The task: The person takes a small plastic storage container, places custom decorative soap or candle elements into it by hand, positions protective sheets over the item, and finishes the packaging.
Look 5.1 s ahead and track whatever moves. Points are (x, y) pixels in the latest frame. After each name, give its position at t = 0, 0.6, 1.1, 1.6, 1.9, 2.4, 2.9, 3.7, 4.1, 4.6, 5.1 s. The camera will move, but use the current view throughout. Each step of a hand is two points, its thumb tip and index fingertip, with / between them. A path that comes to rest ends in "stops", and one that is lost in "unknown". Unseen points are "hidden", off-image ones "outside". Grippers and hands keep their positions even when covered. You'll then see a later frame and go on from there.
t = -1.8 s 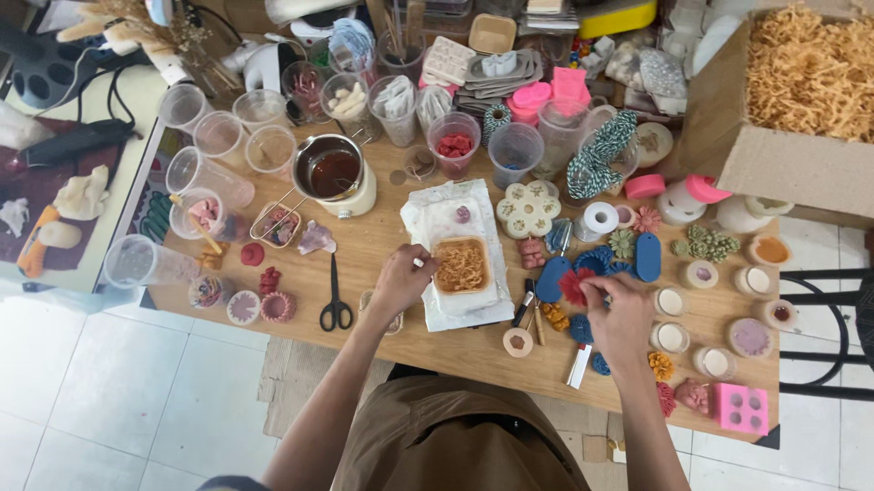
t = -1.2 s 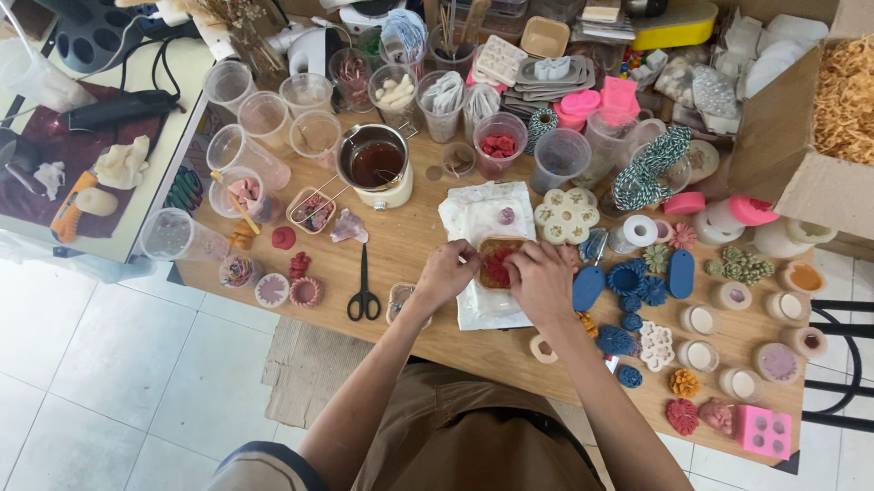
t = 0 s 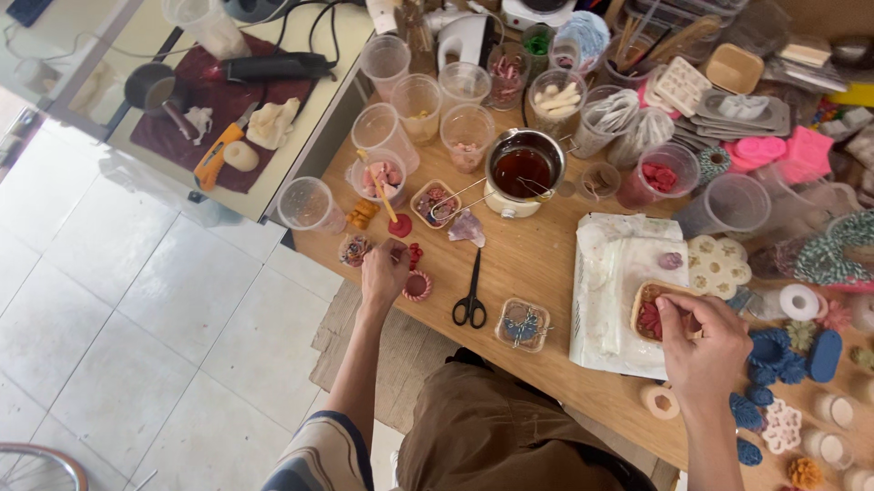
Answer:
small tan square container: (661, 314) (661, 314) (661, 314) (661, 314) (661, 314) (661, 327) (655, 324) (656, 328) (643, 317) stops
round brown tag: (565, 190) (565, 190) (564, 193) (593, 234) (616, 265) (665, 334) (663, 337) (664, 340) (656, 328) stops
left hand: (405, 252)/(402, 247) (576, 237)/(576, 236) (569, 208)/(570, 196) (576, 232)/(579, 231) (655, 330)/(687, 329) (652, 342)/(672, 317) (654, 342)/(673, 326) (651, 319)/(657, 302) (701, 260)/(685, 266) (696, 213)/(689, 210) (628, 177)/(624, 178)
right hand: (662, 300)/(669, 302) (764, 371)/(771, 369) (773, 395)/(778, 393) (742, 354)/(745, 348) (691, 345)/(687, 321) (692, 335)/(689, 321) (695, 340)/(688, 324) (730, 353)/(734, 350) (849, 366)/(847, 367) (855, 141)/outside (755, 36)/(807, 3)

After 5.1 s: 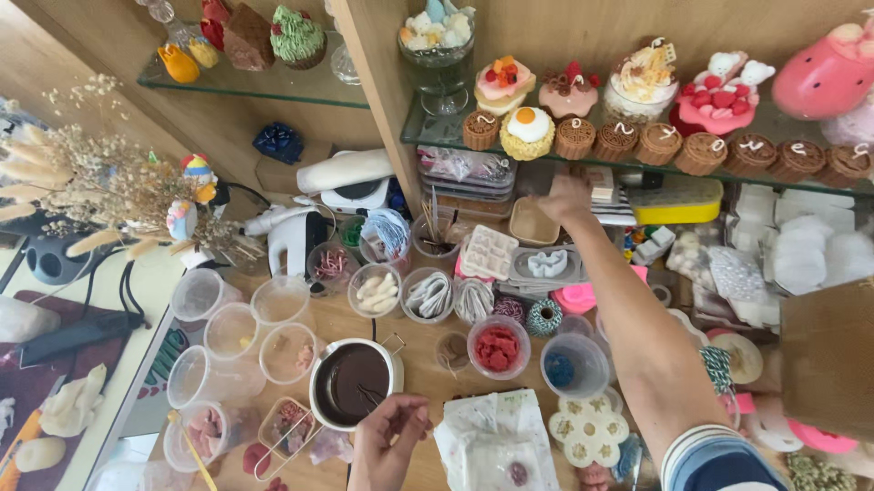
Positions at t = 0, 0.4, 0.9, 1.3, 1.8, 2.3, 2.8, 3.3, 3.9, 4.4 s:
clear plastic lid: hidden (567, 199) (511, 426) (473, 389) (427, 407) outside outside outside outside outside
stack of clear plastic lids: (549, 181) (570, 195) (529, 395) (536, 349) (547, 213) (535, 204) stops
left hand: (423, 411)/(426, 405) (469, 393)/(474, 381) (520, 464)/(527, 456) (455, 441)/(461, 441) (400, 435)/(414, 443) outside outside outside outside outside
right hand: (531, 196)/(560, 163) (561, 224)/(582, 190) (554, 455)/(520, 391) (552, 362)/(523, 342) (532, 219)/(562, 190) outside/(561, 489) outside outside outside outside

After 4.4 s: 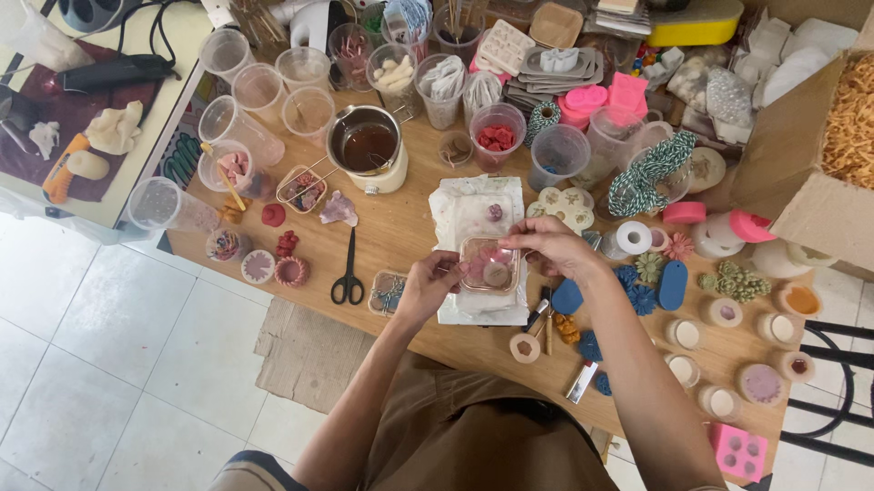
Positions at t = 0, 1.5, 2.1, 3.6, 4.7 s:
left hand: (465, 264)/(462, 262) (545, 197)/(543, 188) (636, 191)/(629, 194) (632, 179)/(630, 179) (633, 152)/(638, 158)
right hand: (504, 239)/(510, 237) (665, 208)/(668, 202) (642, 203)/(657, 196) (660, 190)/(675, 167) (695, 181)/(706, 160)

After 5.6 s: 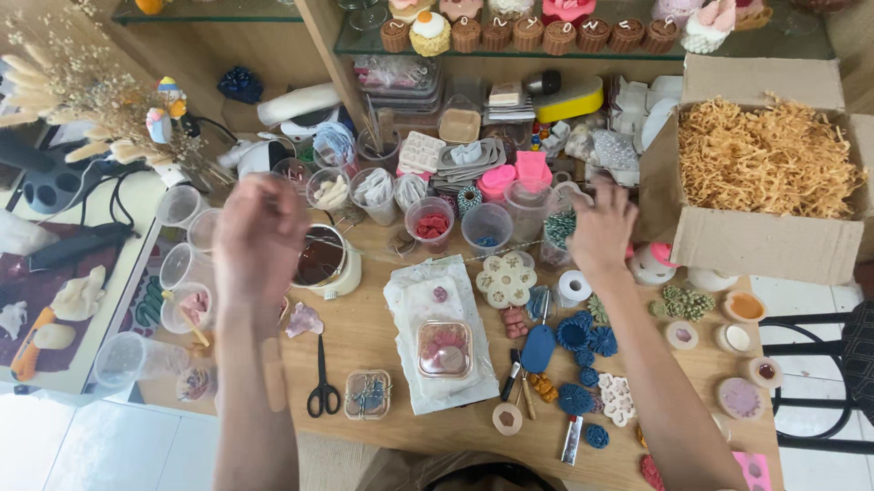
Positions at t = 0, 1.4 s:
left hand: (252, 192)/(268, 195) (429, 226)/(441, 234)
right hand: (577, 236)/(570, 208) (555, 246)/(557, 229)

